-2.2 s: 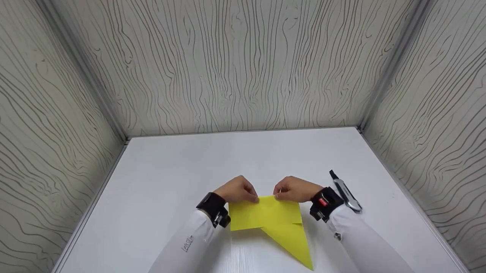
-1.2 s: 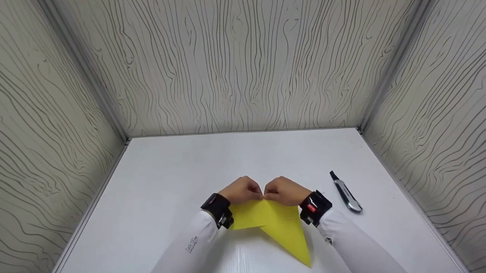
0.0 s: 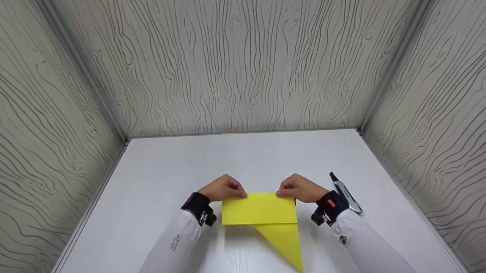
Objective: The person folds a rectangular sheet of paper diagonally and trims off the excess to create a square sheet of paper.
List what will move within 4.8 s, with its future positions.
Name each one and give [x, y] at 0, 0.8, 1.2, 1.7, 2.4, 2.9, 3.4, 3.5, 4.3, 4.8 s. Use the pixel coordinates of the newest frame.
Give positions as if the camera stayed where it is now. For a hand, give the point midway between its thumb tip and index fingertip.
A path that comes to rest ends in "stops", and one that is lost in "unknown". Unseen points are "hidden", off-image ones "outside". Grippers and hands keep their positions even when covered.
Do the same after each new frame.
yellow paper sheet: [268, 216] [268, 212] [269, 212] [267, 212] [271, 202] [267, 197] stops
left hand: [251, 203] [244, 197] [242, 196] [241, 190] [251, 184] [275, 229] [266, 232] stops
right hand: [285, 204] [290, 199] [291, 200] [294, 205] [295, 199] [292, 205] [295, 215] [296, 217] [335, 193] [347, 200]

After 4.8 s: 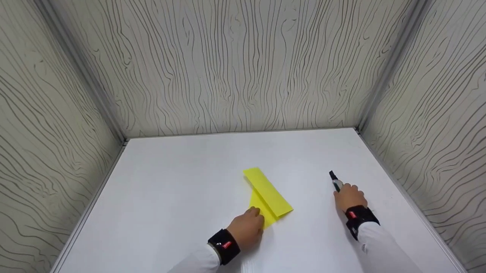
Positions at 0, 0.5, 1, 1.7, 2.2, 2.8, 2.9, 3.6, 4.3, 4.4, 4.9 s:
black and silver utility knife: [345, 193] [330, 190] [311, 199] [299, 220] [299, 218] [308, 215] [308, 215] [309, 217] [312, 215] [312, 215] [307, 221]
left hand: [267, 233] [266, 233] [264, 231] [261, 229] [261, 229] [263, 215] [265, 215] [271, 224] [273, 225] [273, 225] [268, 220]
right hand: [345, 199] [333, 197] [314, 210] [302, 228] [301, 227] [309, 226] [309, 225] [311, 227] [311, 223] [311, 224] [307, 232]

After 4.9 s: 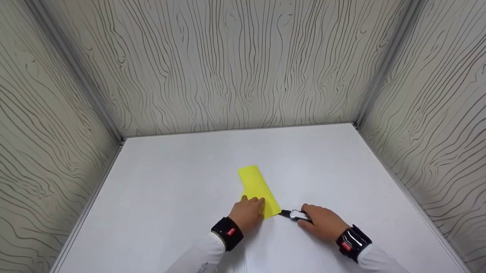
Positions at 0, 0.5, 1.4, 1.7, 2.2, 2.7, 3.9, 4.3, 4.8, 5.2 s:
black and silver utility knife: [305, 218] [306, 216] [304, 213] [305, 213] [302, 212] [301, 210] [297, 206] [296, 203] [296, 211] [296, 212]
right hand: [306, 228] [307, 226] [306, 223] [306, 222] [303, 221] [302, 219] [299, 215] [298, 213] [298, 221] [298, 222]

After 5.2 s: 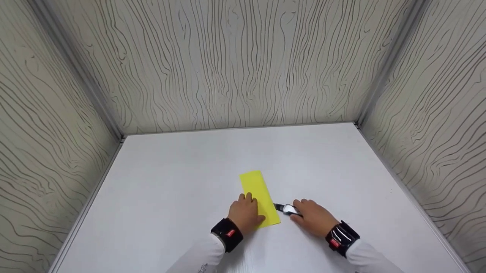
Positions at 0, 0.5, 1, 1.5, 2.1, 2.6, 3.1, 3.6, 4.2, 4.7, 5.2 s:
black and silver utility knife: [297, 212] [297, 210] [296, 208] [296, 207] [295, 205] [293, 202] [291, 200] [291, 201] [292, 207] [289, 204] [289, 202]
right hand: [299, 221] [300, 220] [299, 218] [299, 217] [297, 215] [296, 212] [294, 210] [294, 211] [291, 212] [289, 210] [289, 208]

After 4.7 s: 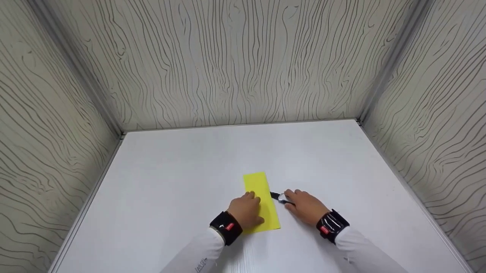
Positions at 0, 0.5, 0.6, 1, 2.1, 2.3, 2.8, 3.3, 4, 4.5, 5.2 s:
black and silver utility knife: [291, 201] [291, 199] [291, 199] [290, 198] [288, 195] [289, 194] [288, 193] [288, 191] [289, 198] [288, 196] [288, 194]
right hand: [291, 208] [290, 206] [290, 205] [290, 205] [289, 201] [289, 201] [288, 198] [288, 196] [290, 204] [288, 201] [288, 200]

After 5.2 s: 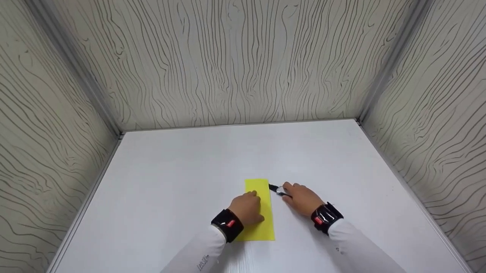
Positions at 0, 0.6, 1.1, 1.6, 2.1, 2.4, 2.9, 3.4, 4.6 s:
yellow paper sheet: [262, 211] [262, 211] [262, 211] [261, 210] [260, 204] [260, 204] [256, 205] [255, 207] [258, 194]
black and silver utility knife: [288, 194] [286, 191] [286, 189] [292, 186] [316, 181] [330, 179] [345, 185] [347, 186] [349, 189]
left hand: [264, 216] [265, 216] [265, 216] [264, 217] [264, 210] [263, 210] [257, 215] [246, 226] [253, 213]
right hand: [288, 200] [287, 197] [287, 195] [294, 191] [321, 190] [335, 188] [349, 192] [350, 197] [269, 211]

